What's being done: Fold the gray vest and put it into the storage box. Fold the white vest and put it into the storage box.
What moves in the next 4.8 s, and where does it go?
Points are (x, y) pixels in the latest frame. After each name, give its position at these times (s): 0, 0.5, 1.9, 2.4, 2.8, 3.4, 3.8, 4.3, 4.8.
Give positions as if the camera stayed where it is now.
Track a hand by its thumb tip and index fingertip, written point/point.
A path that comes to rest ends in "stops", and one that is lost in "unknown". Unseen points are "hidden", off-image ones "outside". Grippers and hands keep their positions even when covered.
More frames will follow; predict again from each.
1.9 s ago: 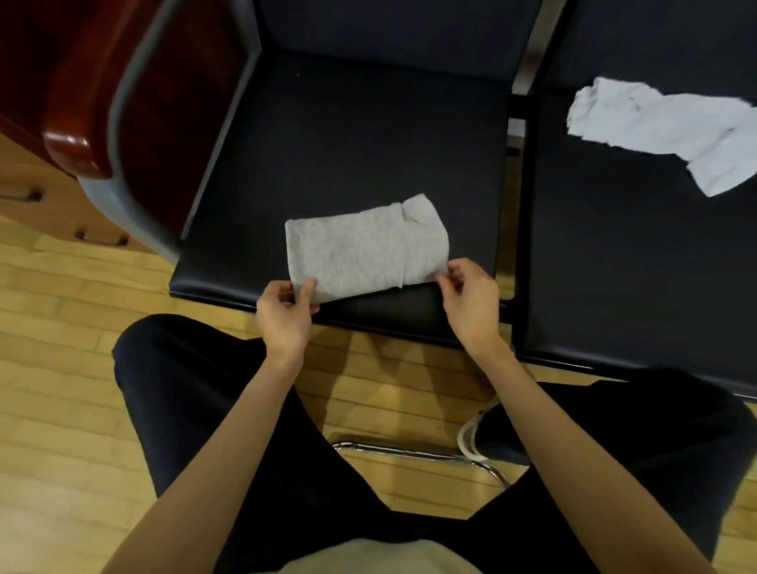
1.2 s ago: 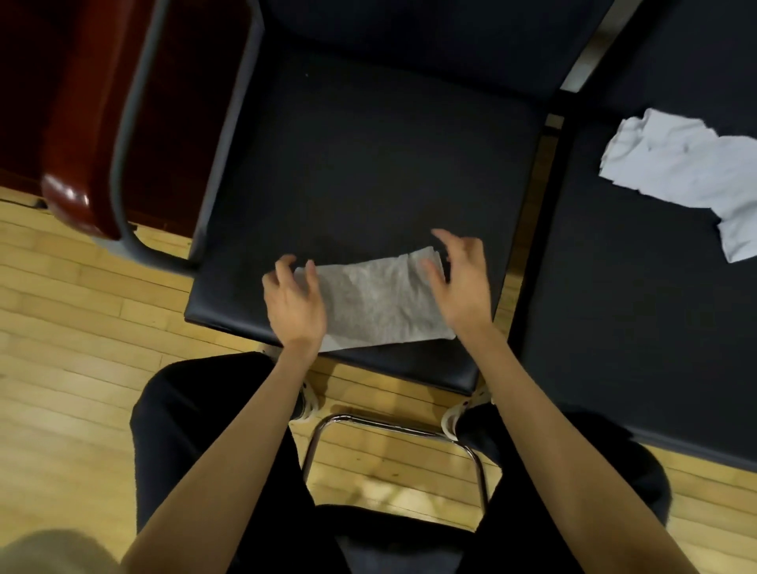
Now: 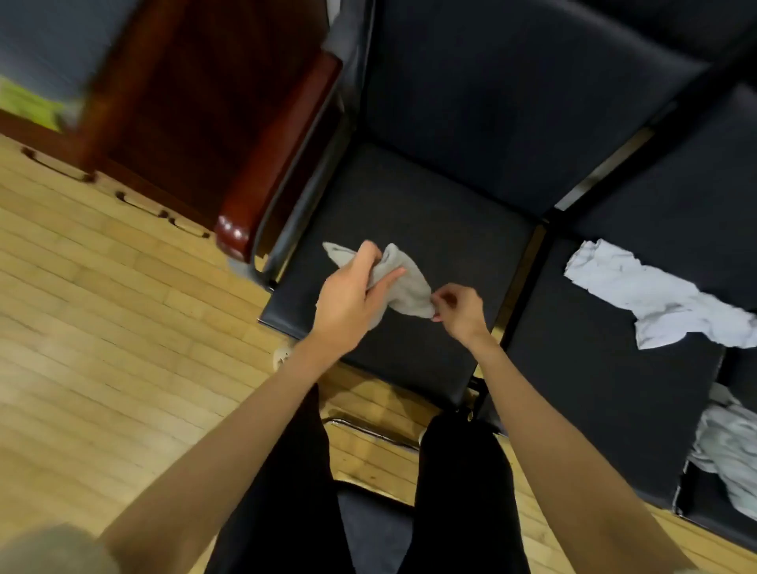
gray vest: (390, 282) outside outside outside outside hidden hidden hidden hidden
right hand: (438, 301)/(431, 306) (96, 316)/(113, 190) outside outside outside outside (553, 271)/(591, 213) (581, 417)/(620, 377) (654, 380)/(675, 353)

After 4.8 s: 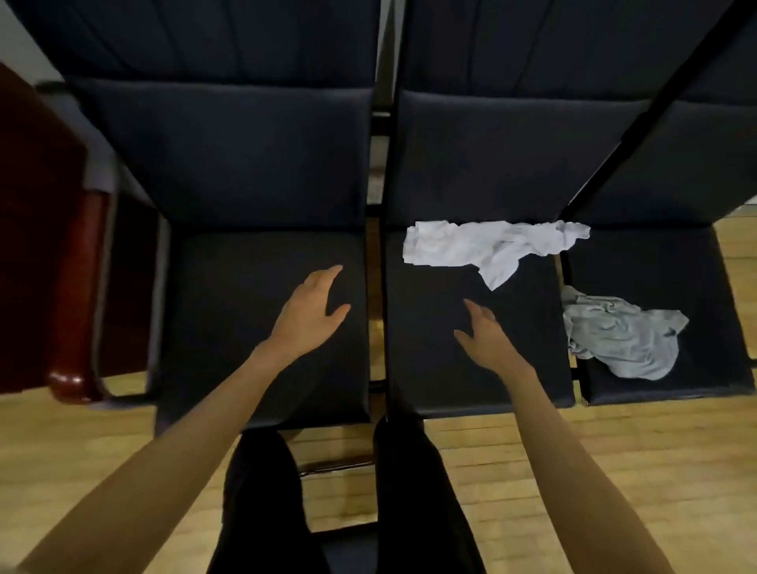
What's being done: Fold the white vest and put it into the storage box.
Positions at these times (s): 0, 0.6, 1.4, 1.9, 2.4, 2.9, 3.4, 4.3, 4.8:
white vest: (492, 245) (496, 235) (408, 310) (369, 377) (300, 385) (249, 385) (247, 375) (280, 401) (272, 406)
left hand: (348, 305)/(339, 263) (427, 260)/(428, 243) (343, 330)/(345, 327) (364, 448)/(367, 412) (307, 481)/(314, 465) (204, 541)/(216, 509) (109, 457)/(126, 438) (291, 459)/(294, 446) (247, 436)/(266, 431)
right hand: (455, 332)/(467, 300) (483, 277)/(493, 262) (461, 350)/(456, 346) (378, 425)/(380, 417) (330, 461)/(329, 437) (285, 474)/(284, 446) (366, 408)/(363, 403) (297, 439)/(283, 443) (320, 424)/(314, 412)

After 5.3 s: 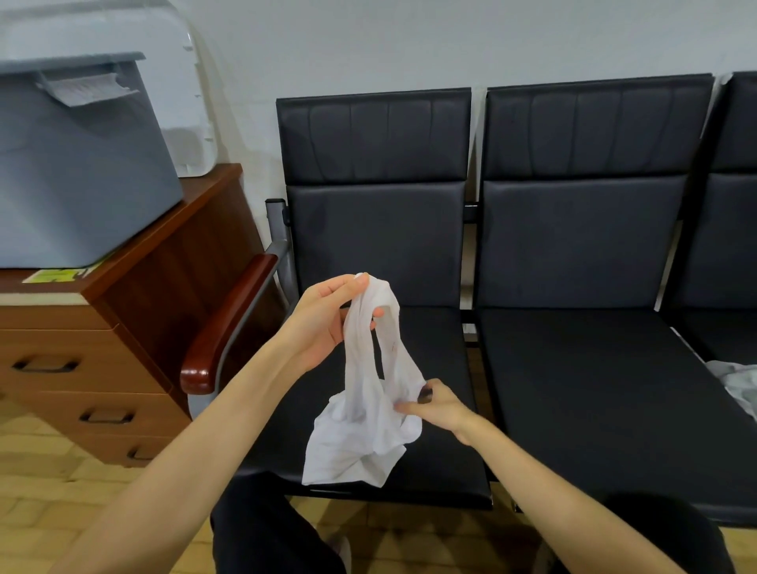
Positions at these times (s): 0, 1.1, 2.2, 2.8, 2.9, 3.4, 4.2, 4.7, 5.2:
white vest: (367, 412) (376, 404) (427, 369) (398, 343) (400, 349) (400, 363) (403, 400) (403, 408) (394, 409)
left hand: (365, 279)/(378, 284) (267, 242)/(282, 227) outside (346, 248)/(352, 231) (353, 265)/(360, 251) (371, 268)/(372, 264) (334, 355)/(336, 355) (340, 380)/(340, 372) (295, 354)/(292, 358)
right hand: (393, 407)/(415, 389) (477, 330)/(437, 297) outside (436, 249)/(435, 236) (433, 269)/(431, 255) (421, 278)/(418, 268) (456, 349)/(458, 352) (452, 376)/(454, 370) (475, 356)/(477, 362)

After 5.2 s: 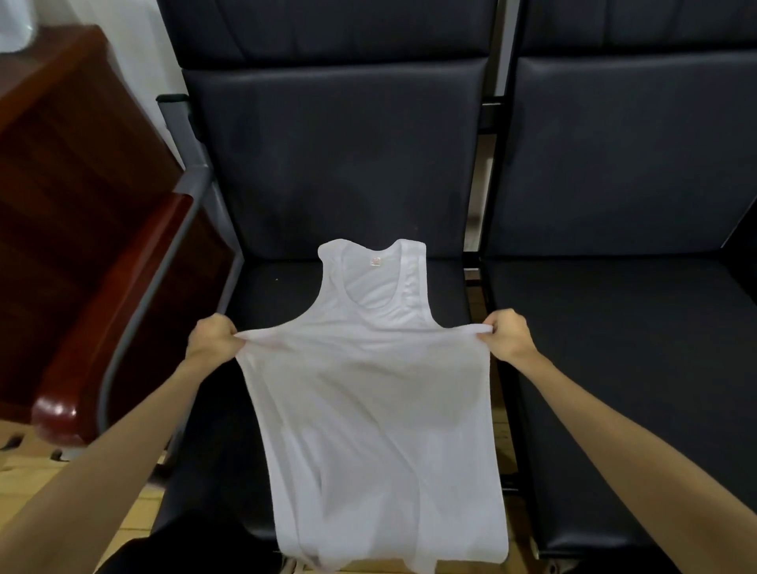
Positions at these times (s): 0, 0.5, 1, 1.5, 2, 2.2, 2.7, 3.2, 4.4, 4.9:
white vest: (378, 408) (374, 407) (375, 414) (376, 421) (366, 422) (360, 424) (364, 418) (370, 388) (366, 347) (363, 440)
left hand: (239, 342)/(235, 349) (259, 359)/(235, 351) (289, 508)/(269, 519) (228, 479)/(216, 499) (214, 502)/(220, 522) (204, 514)/(203, 522) (248, 379)/(245, 368) (321, 243)/(322, 238) (320, 196)/(314, 190) (293, 347)/(291, 344)
right hand: (486, 337)/(488, 344) (469, 338)/(487, 319) (473, 493)/(490, 510) (527, 485)/(532, 494) (403, 514)/(416, 445) (397, 518)/(414, 448) (434, 397)/(434, 389) (412, 239)/(411, 227) (417, 200)/(414, 204) (408, 359)/(418, 356)

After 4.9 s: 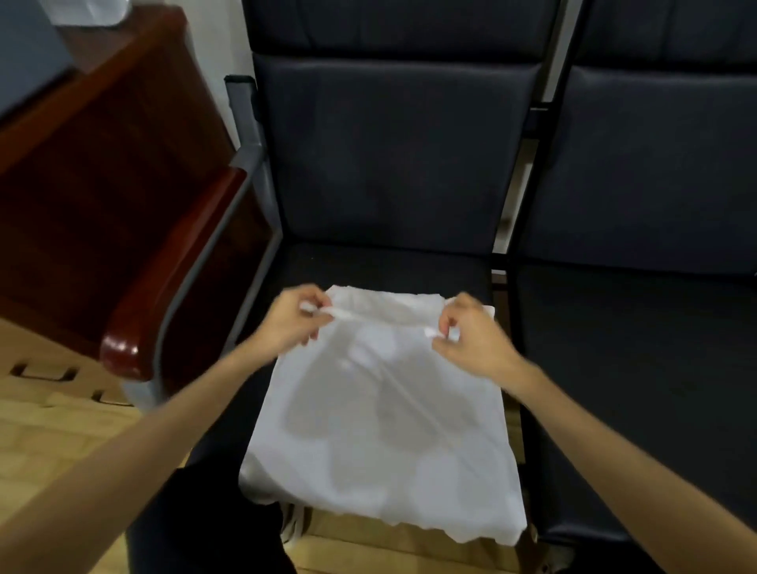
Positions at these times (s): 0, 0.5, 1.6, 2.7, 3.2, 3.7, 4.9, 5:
white vest: (384, 408) (385, 412) (383, 398) (383, 406) (384, 413) (389, 339) (383, 331) (392, 335)
left hand: (328, 317)/(327, 313) (331, 411)/(327, 402) (288, 294)/(274, 283) (260, 472)/(247, 486) (238, 425)/(227, 461) (264, 300)/(265, 294) (473, 386)/(470, 384) (471, 401)/(466, 401)
right hand: (434, 339)/(444, 337) (423, 423)/(433, 416) (480, 301)/(497, 287) (503, 520)/(520, 505) (556, 451)/(537, 437) (529, 309)/(521, 304) (479, 301)/(488, 297) (492, 312)/(502, 313)

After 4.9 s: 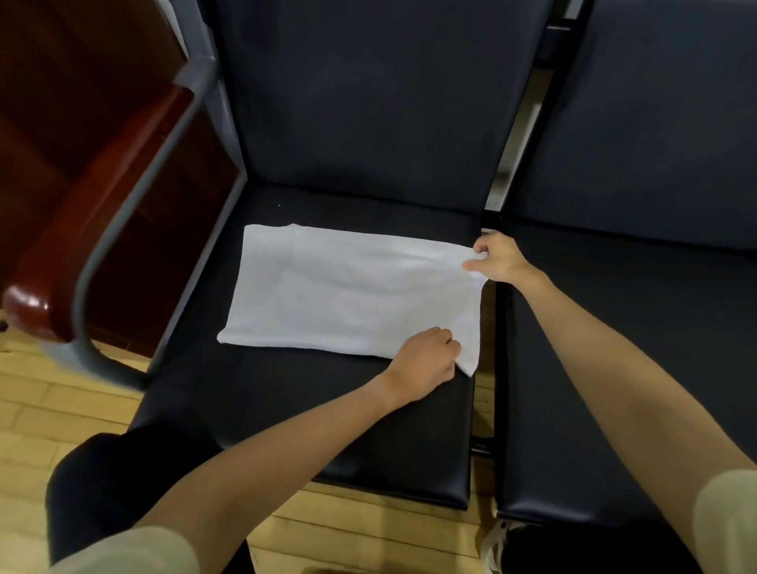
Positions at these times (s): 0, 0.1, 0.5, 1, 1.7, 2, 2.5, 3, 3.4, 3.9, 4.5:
white vest: (355, 293) (363, 299) (381, 371) (360, 362) (356, 349) (353, 344) (351, 396) (348, 360) (345, 370) (338, 449) (291, 313)
left hand: (447, 359)/(444, 357) (442, 375)/(437, 375) (372, 506)/(376, 497) (316, 413)/(320, 409) (339, 451)/(344, 416) (337, 426)/(332, 425) (284, 412)/(287, 393) (281, 329)/(255, 328) (291, 354)/(274, 360) (245, 425)/(236, 424) (201, 280)/(193, 290)
right hand: (463, 265)/(473, 261) (476, 278)/(487, 280) (493, 422)/(501, 401) (447, 363)/(443, 355) (435, 432)/(411, 379) (437, 405)/(421, 378) (429, 395)/(438, 394) (396, 318)/(414, 321) (384, 350)/(412, 347) (407, 419)/(424, 425) (353, 282)/(363, 299)

